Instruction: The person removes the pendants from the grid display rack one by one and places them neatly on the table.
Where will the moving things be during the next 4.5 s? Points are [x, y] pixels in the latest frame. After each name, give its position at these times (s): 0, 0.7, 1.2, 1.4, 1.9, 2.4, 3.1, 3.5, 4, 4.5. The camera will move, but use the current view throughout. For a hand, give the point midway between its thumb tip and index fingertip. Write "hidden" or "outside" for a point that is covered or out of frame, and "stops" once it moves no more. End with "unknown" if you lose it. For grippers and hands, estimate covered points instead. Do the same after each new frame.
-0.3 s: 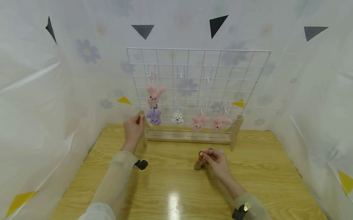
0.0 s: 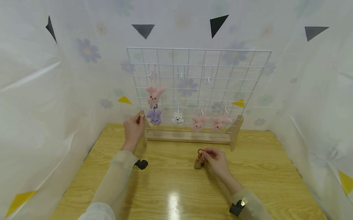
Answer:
right hand: [204, 152] [201, 148] [200, 147] [200, 147] [201, 146] [202, 143] [200, 137] [198, 134] [194, 127] [190, 119]

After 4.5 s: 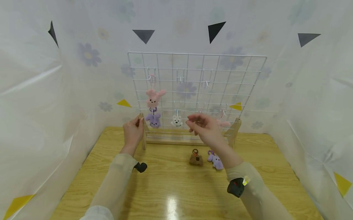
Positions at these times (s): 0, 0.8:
right hand: [189, 121] [181, 106]

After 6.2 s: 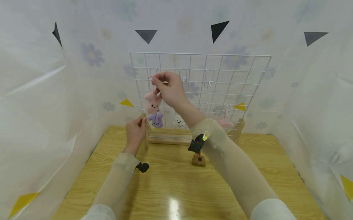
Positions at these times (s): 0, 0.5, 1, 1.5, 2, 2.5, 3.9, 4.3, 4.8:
pink bunny plush keychain: [153, 103] [156, 109] [157, 123] [163, 132] [167, 139] [171, 145] [180, 158] [181, 162] [182, 165]
right hand: [154, 80] [156, 85] [158, 100] [164, 111] [169, 121] [175, 128] [183, 146] [185, 150] [185, 153]

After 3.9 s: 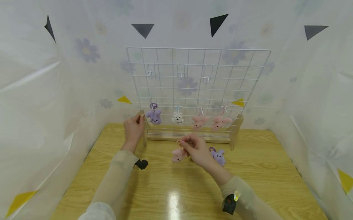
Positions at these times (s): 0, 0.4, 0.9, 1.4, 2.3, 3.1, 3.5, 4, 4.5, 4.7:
right hand: [182, 143] [183, 147] [184, 150] [185, 150] [182, 143] [181, 142] [181, 142] [182, 142] [186, 139] [187, 139]

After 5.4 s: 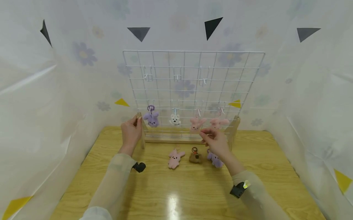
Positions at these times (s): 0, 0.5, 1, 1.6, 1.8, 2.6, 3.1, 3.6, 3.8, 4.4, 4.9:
right hand: [202, 133] [214, 125] [222, 118] [223, 113] [222, 112] [219, 111] [221, 112] [221, 110] [221, 109] [221, 110] [222, 112]

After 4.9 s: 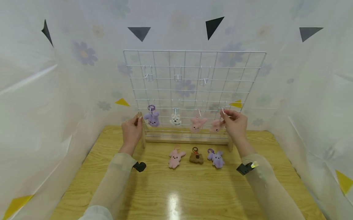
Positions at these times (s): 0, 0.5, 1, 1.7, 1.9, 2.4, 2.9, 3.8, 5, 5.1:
pink bunny plush keychain: [217, 126] [216, 129] [219, 131] [217, 134] [216, 135] [211, 137] [204, 140] [187, 146] [168, 155] [166, 156]
right hand: [223, 112] [223, 114] [226, 116] [225, 118] [223, 120] [218, 121] [209, 124] [192, 131] [169, 143] [168, 145]

